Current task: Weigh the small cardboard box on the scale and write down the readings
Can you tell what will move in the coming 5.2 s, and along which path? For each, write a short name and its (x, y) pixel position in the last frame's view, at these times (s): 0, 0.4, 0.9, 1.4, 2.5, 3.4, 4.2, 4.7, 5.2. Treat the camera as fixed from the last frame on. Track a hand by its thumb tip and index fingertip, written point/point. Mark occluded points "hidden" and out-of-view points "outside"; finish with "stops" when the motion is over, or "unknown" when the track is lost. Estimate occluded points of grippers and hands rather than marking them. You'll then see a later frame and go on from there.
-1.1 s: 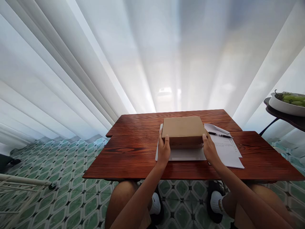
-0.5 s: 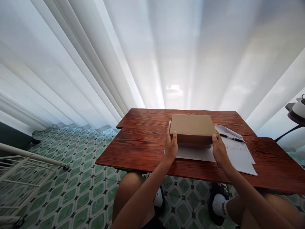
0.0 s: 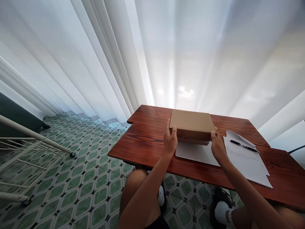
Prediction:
brown cardboard box: (192, 125) (177, 121) (160, 123) (158, 126) (157, 128) (151, 128) stops
left hand: (174, 126)/(172, 119) (157, 123)/(155, 117) (138, 121)/(139, 120) (137, 122)/(137, 122) (139, 129)/(133, 125) (168, 129)/(172, 127) (221, 181)/(222, 183) (272, 199)/(277, 201) (268, 192)/(267, 190)
right hand: (213, 130)/(211, 124) (194, 122)/(194, 117) (175, 124)/(174, 118) (172, 125)/(171, 119) (172, 129)/(173, 124) (222, 131)/(218, 130) (249, 145)/(245, 145) (247, 147)/(244, 146) (248, 148)/(247, 148)

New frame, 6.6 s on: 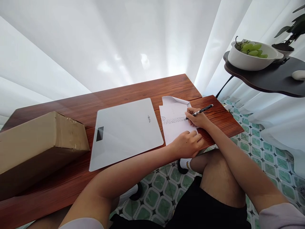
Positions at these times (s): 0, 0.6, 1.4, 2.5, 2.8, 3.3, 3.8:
black pen: (200, 111) (201, 111) (200, 110) (173, 110) (173, 111) (172, 114) (172, 114)
left hand: (199, 145)/(196, 145) (200, 145)/(196, 145) (199, 145)/(196, 145) (201, 145)/(198, 144) (200, 145)/(197, 144) (196, 162)/(195, 150) (165, 186)/(164, 167)
right hand: (184, 113)/(190, 118) (186, 113)/(191, 117) (186, 114)/(192, 117) (181, 111)/(179, 108) (181, 111)/(179, 107) (170, 107)/(175, 115) (159, 115)/(164, 122)

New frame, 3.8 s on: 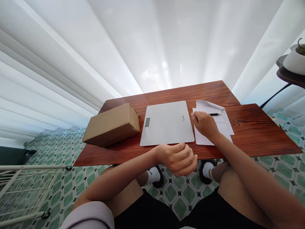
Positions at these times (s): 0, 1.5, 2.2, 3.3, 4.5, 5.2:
brown cardboard box: (112, 125) (112, 125) (112, 125) (111, 125) (110, 117) (142, 106)
left hand: (196, 171)/(195, 157) (90, 139)/(100, 136) (86, 134)/(82, 128) (92, 134)/(90, 128) (88, 133)/(86, 121) (114, 125)/(115, 111)
right hand: (193, 115)/(197, 122) (165, 117)/(169, 122) (126, 116)/(134, 109) (124, 119)/(125, 115) (126, 114)/(129, 104) (168, 103)/(164, 97)

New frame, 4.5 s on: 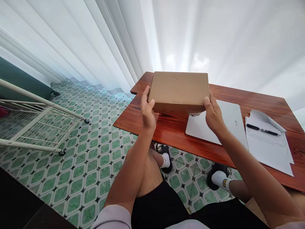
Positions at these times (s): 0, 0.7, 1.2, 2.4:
brown cardboard box: (180, 92) (236, 94) (256, 104) (247, 111)
left hand: (153, 99)/(150, 86) (192, 103)/(195, 88) (207, 110)/(210, 95) (207, 114)/(206, 102)
right hand: (206, 96)/(202, 86) (264, 103)/(249, 93) (282, 116)/(265, 106) (276, 120)/(260, 112)

